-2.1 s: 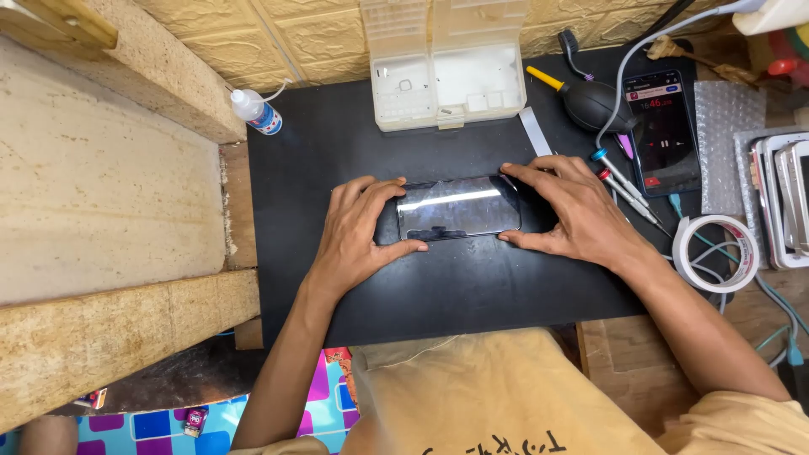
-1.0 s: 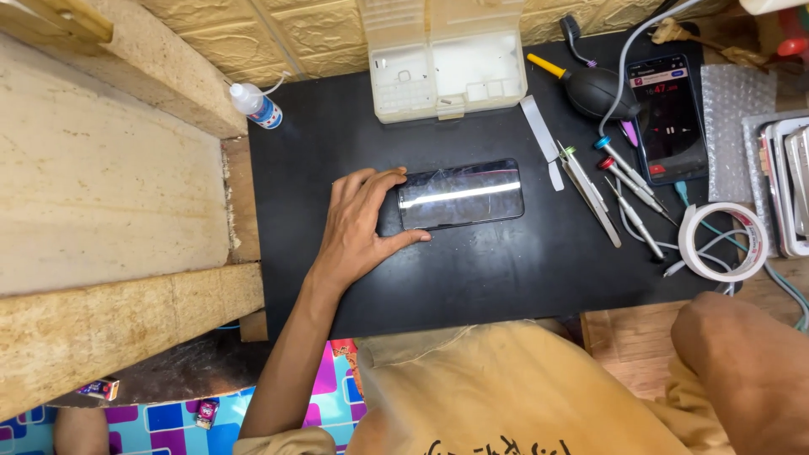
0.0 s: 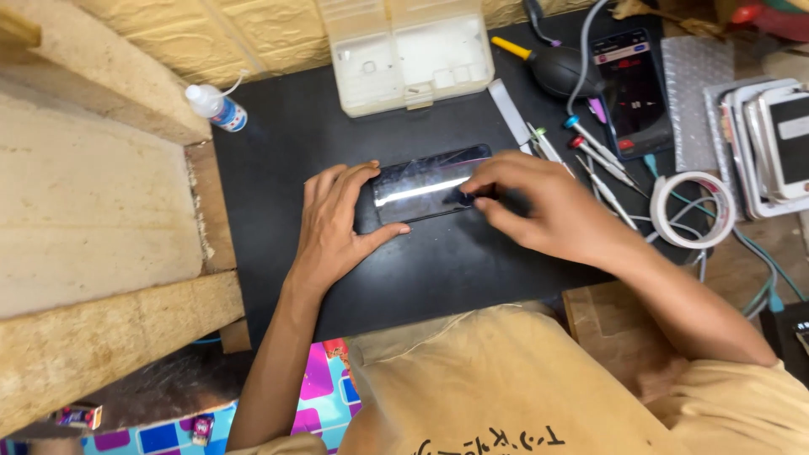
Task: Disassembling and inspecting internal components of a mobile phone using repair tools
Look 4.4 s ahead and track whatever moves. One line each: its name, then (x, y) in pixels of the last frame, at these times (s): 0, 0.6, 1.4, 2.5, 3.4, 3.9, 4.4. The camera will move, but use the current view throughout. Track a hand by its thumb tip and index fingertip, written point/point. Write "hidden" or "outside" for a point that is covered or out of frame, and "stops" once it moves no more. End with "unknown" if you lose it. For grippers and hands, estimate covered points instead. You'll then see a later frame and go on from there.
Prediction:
silver precision screwdriver with black cap: (609, 196) (609, 196) (609, 196) (609, 196) (612, 194) (614, 184) (567, 203)
left hand: (408, 230)/(378, 172) (408, 226)/(380, 166) (401, 231)/(372, 170) (408, 230)/(380, 172) (413, 230)/(383, 172) (432, 221)/(394, 151) (446, 196)/(436, 148)
right hand: (482, 207)/(477, 198) (648, 225)/(542, 239) (577, 363)/(515, 309) (606, 145)/(608, 123) (612, 210)/(620, 205) (621, 191)/(611, 187) (568, 211)/(557, 203)

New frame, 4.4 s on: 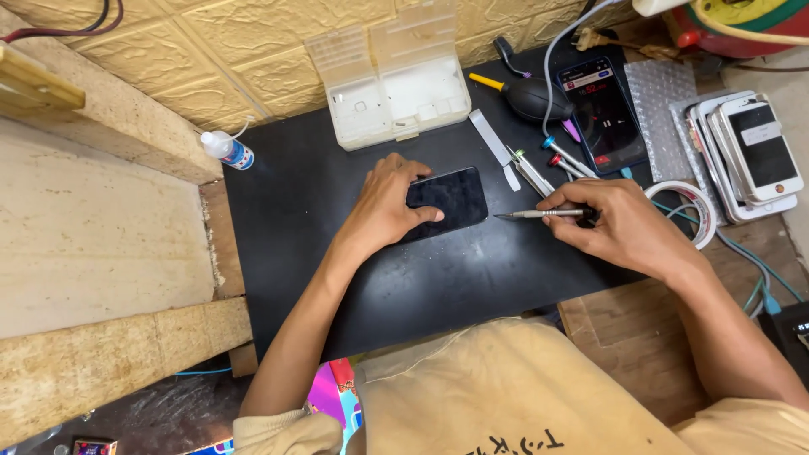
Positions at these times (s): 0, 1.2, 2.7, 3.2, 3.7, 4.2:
silver precision screwdriver with black cap: (546, 214) (542, 134) (473, 154) (453, 171) (446, 169) (448, 154)
left hand: (440, 216)/(429, 174) (431, 211)/(415, 194) (435, 219)/(429, 206) (434, 219)/(428, 207) stops
right hand: (551, 222)/(541, 216) (520, 155)/(606, 67) (470, 184)/(526, 105) (458, 191)/(486, 132) (450, 178)/(471, 122) (458, 172)/(477, 112)

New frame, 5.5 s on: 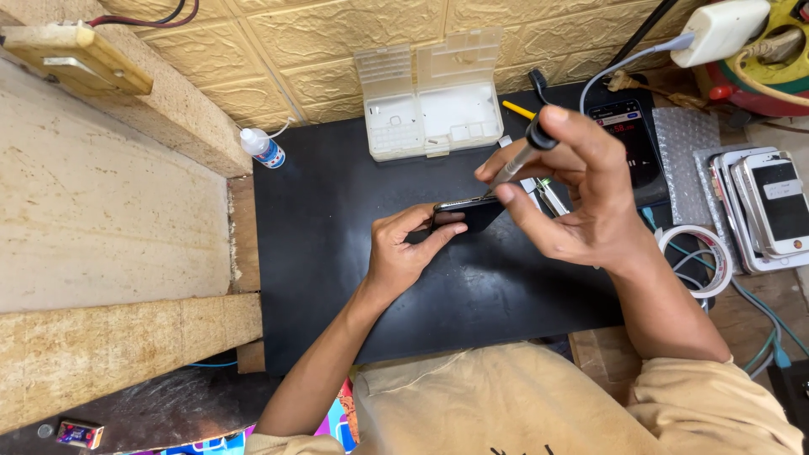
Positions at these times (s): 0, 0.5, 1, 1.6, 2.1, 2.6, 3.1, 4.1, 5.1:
black smartphone: (469, 212) (465, 217) (469, 213) (468, 213) (469, 214) (481, 242) (478, 248) (441, 216) (454, 248)
silver precision screwdriver with black cap: (517, 163) (516, 165) (518, 158) (516, 161) (523, 154) (521, 120) (557, 142) (601, 170) (605, 223)
left hand: (464, 231)/(456, 212) (463, 231)/(454, 213) (463, 230)/(454, 213) (462, 231)/(453, 213) (463, 231)/(455, 213) (463, 247)/(466, 234) (464, 252)/(464, 245) (435, 221)/(434, 209) (473, 282)/(458, 223)
right hand: (494, 197)/(551, 116) (490, 194)/(551, 115) (498, 192)/(553, 115) (494, 195)/(556, 115) (490, 193)/(565, 100) (491, 157)/(553, 62) (438, 186)/(417, 172) (597, 191)/(591, 147) (515, 251)/(519, 227)

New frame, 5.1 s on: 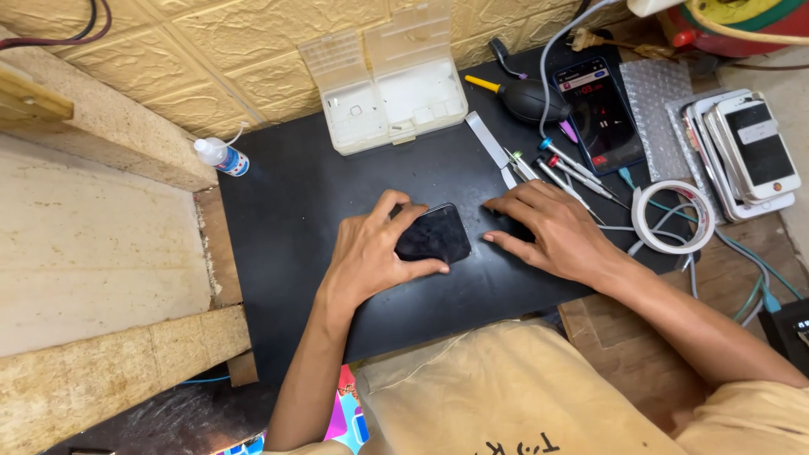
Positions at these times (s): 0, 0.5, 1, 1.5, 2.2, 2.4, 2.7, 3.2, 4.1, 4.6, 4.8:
black smartphone: (423, 238) (429, 234) (427, 231) (422, 232) (393, 222) (399, 220) (402, 226) (403, 233) (406, 222) stops
thin flat metal pry blade: (487, 139) (487, 139) (487, 139) (480, 134) (514, 145) (513, 163) (488, 171) (512, 174) (507, 173) (462, 265) (456, 266)
left hand: (447, 270)/(426, 212) (444, 265)/(424, 207) (444, 260)/(420, 203) (438, 263)/(418, 204) (431, 224)/(366, 200) (434, 223)/(371, 199) (436, 232)/(381, 208) (436, 235)/(388, 219) (438, 220)/(396, 209) (430, 220)/(392, 212) (428, 220)/(392, 214)
right hand: (487, 233)/(488, 208) (563, 181)/(568, 161) (515, 167)/(517, 153) (479, 138)/(487, 129) (538, 156)/(498, 122) (513, 158)/(506, 150) (499, 184)/(508, 149) (515, 177)/(514, 166) (482, 192)/(499, 165) (445, 224)/(438, 231) (446, 225)/(433, 231)

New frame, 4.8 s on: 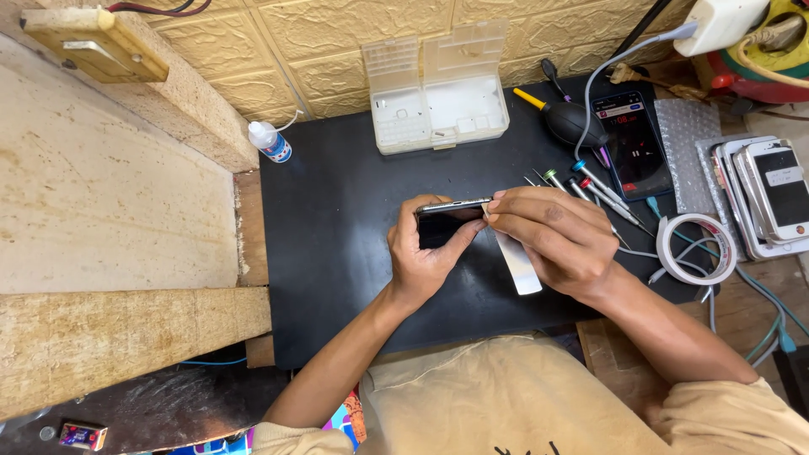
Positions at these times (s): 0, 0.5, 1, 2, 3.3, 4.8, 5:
black smartphone: (450, 221) (452, 229) (469, 225) (480, 216) stops
thin flat metal pry blade: (514, 257) (503, 214) (522, 206) (541, 187) (536, 219) (527, 225) (526, 224)
left hand: (475, 218)/(442, 208) (487, 228)/(438, 207) (494, 219)/(475, 205) (482, 231)/(493, 199) (472, 238)/(490, 204) stops
right hand: (503, 220)/(490, 225) (489, 209)/(487, 211) (501, 207)/(504, 203) (503, 202)/(507, 193) (493, 221)/(502, 217) (491, 229)/(496, 227) (490, 229)/(495, 227)

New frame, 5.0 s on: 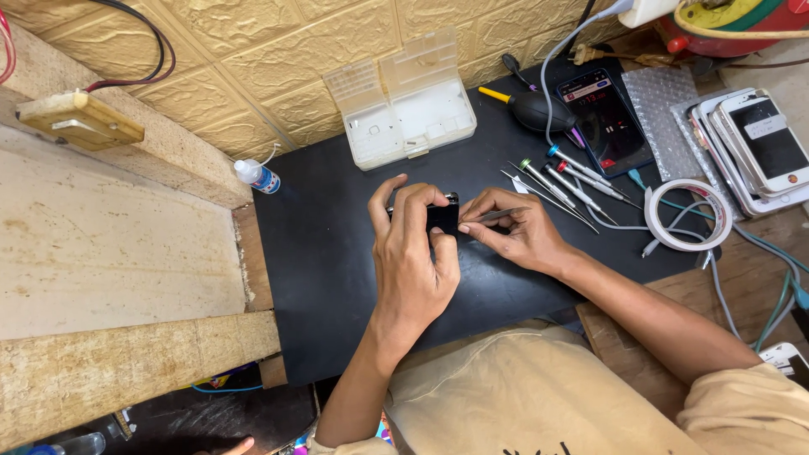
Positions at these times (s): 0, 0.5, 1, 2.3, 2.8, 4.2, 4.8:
black smartphone: (441, 217) (440, 218) (440, 220) (415, 227) (421, 239) (378, 222) (375, 221)
thin flat metal pry blade: (494, 216) (509, 196) (493, 206) (393, 192) hidden (398, 167) (400, 164)
left hand: (432, 232)/(448, 203) (432, 233)/(447, 204) (445, 230)/(447, 209) (461, 206)/(371, 213) (453, 248)/(374, 174) (414, 215)/(347, 211) (412, 214)/(341, 209)
right hand: (463, 226)/(467, 223) (467, 207)/(472, 200) (464, 208)/(469, 205) (389, 211)/(386, 209) (396, 215)/(401, 203) (389, 207)/(386, 198) (387, 207)/(379, 191)

